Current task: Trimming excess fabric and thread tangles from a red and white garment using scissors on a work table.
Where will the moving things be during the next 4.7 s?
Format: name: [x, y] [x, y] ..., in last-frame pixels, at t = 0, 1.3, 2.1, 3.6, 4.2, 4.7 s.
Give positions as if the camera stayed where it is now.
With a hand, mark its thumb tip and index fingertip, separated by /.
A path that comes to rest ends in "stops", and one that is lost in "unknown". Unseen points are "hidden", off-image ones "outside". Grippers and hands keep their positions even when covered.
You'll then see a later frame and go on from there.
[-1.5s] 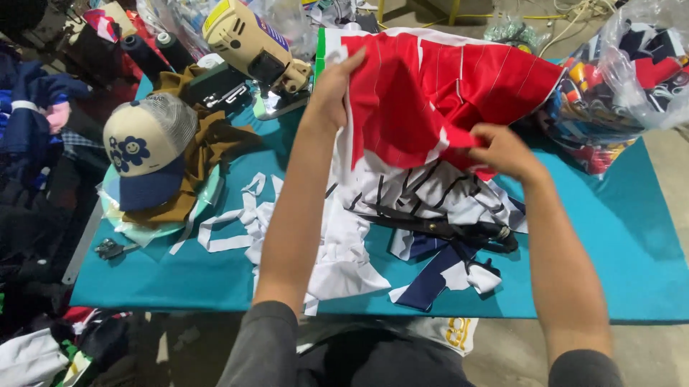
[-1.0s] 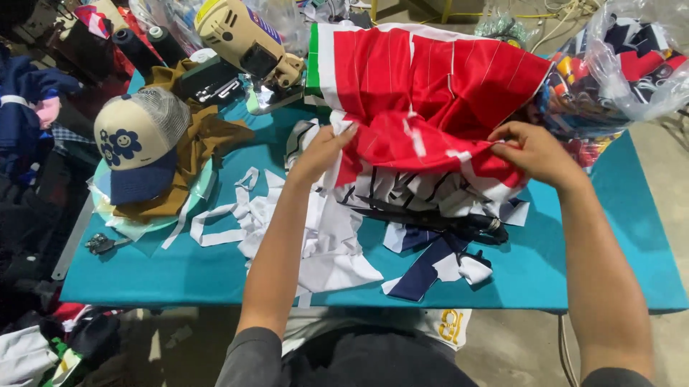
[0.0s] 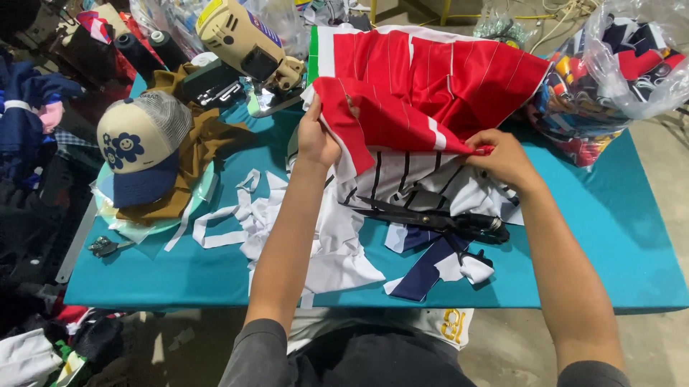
red and white pinstriped fabric: [422, 97] [413, 99] [432, 122] [428, 127] [428, 119] [429, 120]
large black scissors: [441, 223] [441, 223] [433, 224] [429, 248] [445, 215] [464, 190]
left hand: [317, 95]/[333, 85] [310, 83]/[330, 70] [358, 117]/[366, 117] [344, 134]/[353, 129] [375, 108]/[373, 119] [358, 109]/[367, 113]
right hand: [465, 161]/[467, 148] [479, 140]/[467, 122] [467, 226]/[467, 214] [470, 271]/[458, 268] [481, 273]/[441, 254] [447, 257]/[458, 238]

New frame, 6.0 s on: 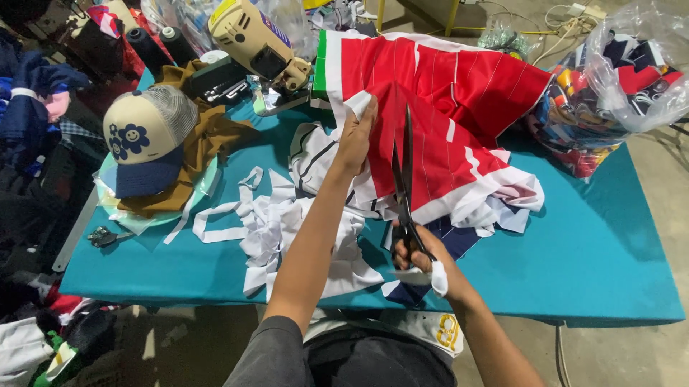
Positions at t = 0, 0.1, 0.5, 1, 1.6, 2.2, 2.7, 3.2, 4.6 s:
red and white pinstriped fabric: [431, 118] [431, 118] [435, 111] [431, 107] [433, 104] [434, 102] [431, 99] [436, 102] [436, 105]
large black scissors: [403, 200] [404, 184] [404, 157] [398, 160] [404, 160] [410, 160] stops
left hand: [375, 101]/[385, 97] [373, 99]/[385, 93] [382, 107]/[394, 99] [375, 85]/[375, 83] [361, 83]/[376, 76] [389, 93]/[397, 91] [399, 93]/[392, 86] [409, 109]/[404, 90] [360, 81]/[373, 75]
right hand: [409, 255]/[400, 242] [405, 239]/[400, 228] [403, 207]/[400, 198] [400, 212]/[395, 209] [402, 215]/[398, 202] [400, 217]/[398, 194] [401, 216]/[401, 203] [410, 219]/[401, 210] [414, 223]/[404, 190]

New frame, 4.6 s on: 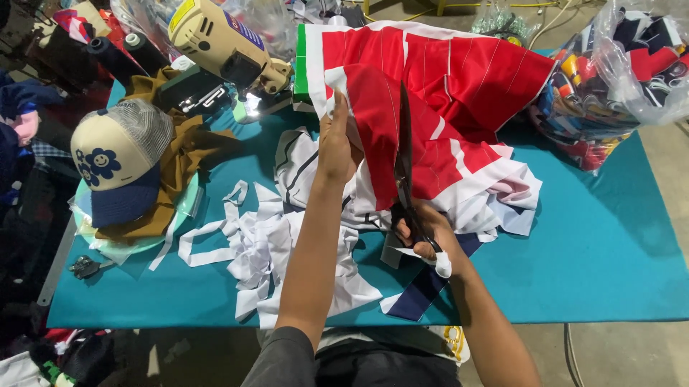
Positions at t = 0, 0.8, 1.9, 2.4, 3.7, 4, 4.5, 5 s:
large black scissors: [405, 177] [405, 177] [404, 176] [403, 176] [412, 174] [410, 176] [393, 197] [473, 238]
left hand: [338, 94]/[354, 82] [328, 100]/[353, 82] [328, 96]/[352, 80] [328, 99]/[351, 82] [358, 116]/[385, 111] [352, 111]/[379, 102] [317, 104]/[338, 100] [351, 119]/[362, 117]
right hand: [408, 249]/[396, 208] [402, 244]/[401, 197] [397, 235]/[403, 198] [394, 235]/[399, 202] [400, 232]/[404, 199] [400, 234]/[400, 202] [409, 231]/[404, 241] [500, 308]/[459, 268]

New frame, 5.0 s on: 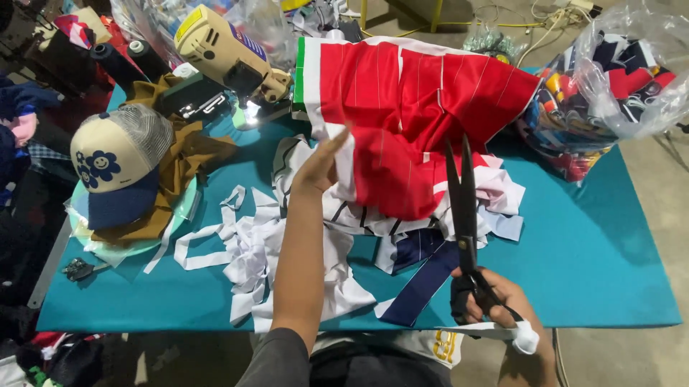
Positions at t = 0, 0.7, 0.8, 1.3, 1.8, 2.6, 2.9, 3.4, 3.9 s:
large black scissors: [465, 242] [438, 260] [430, 262] [420, 244] [408, 231] [391, 192] [400, 192] [405, 185] [404, 186]
left hand: [350, 129]/[359, 127] [381, 141]/[372, 113] [383, 147]/[368, 111] [385, 169]/[373, 120] [385, 169]/[374, 122] [373, 177]/[358, 122] [379, 183]/[366, 125] [382, 142]/[375, 109] [367, 120]/[367, 98]
right hand: [490, 308]/[452, 272] [461, 326]/[427, 285] [453, 327]/[421, 285] [438, 307]/[410, 271] [421, 293]/[399, 255] [406, 253]/[391, 223] [411, 251]/[395, 223] [404, 246]/[395, 215] [400, 245]/[397, 209]

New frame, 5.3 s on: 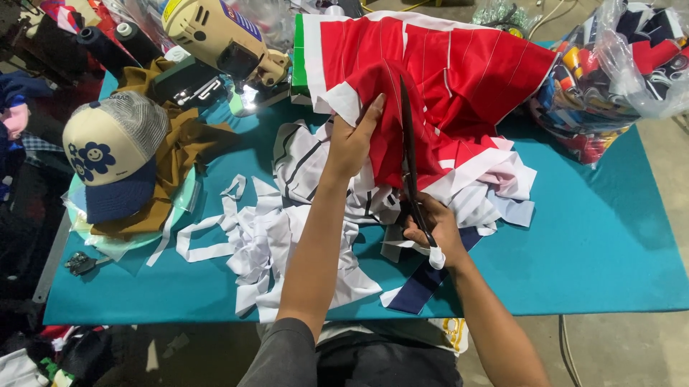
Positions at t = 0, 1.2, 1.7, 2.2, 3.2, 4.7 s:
red and white pinstriped fabric: [426, 102] [424, 102] [424, 102] [424, 102] [416, 104] [501, 67]
large black scissors: [410, 174] [408, 174] [409, 174] [408, 174] [404, 223] [424, 239]
left hand: [372, 103]/[376, 80] [367, 102]/[367, 79] [368, 102]/[367, 80] [368, 102]/[368, 80] [363, 107]/[325, 78] [357, 23]/outside
right hand: [399, 233]/[404, 195] [398, 229]/[407, 195] [397, 228]/[407, 196] [396, 229]/[405, 198] [446, 243]/[443, 212] [679, 66]/[666, 9]

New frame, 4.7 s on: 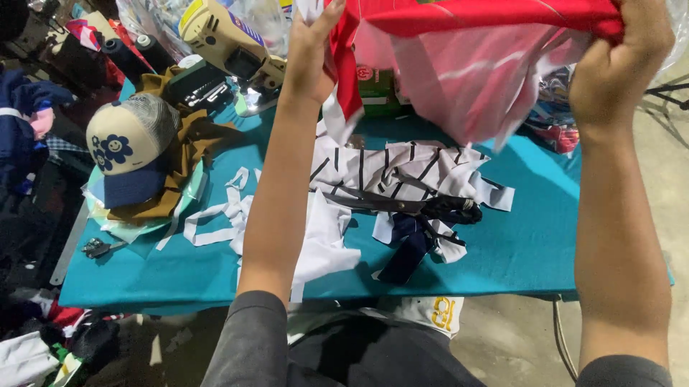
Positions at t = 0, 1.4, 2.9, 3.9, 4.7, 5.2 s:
red and white pinstriped fabric: [463, 48] [418, 105] [417, 99] [415, 99] [419, 97] [415, 89]
large black scissors: [407, 205] [397, 199] [426, 199] [398, 209] [392, 181] [387, 132]
left hand: [343, 14]/outside [339, 140]/[340, 137] [364, 115]/[340, 130] [375, 107]/[371, 101] [385, 101]/[376, 99] [348, 71]/[366, 63]
right hand: [603, 42]/outside [448, 235]/[434, 201] [444, 252]/[423, 233] [433, 263]/[399, 239] [413, 233]/[392, 237] [395, 202]/[389, 194]

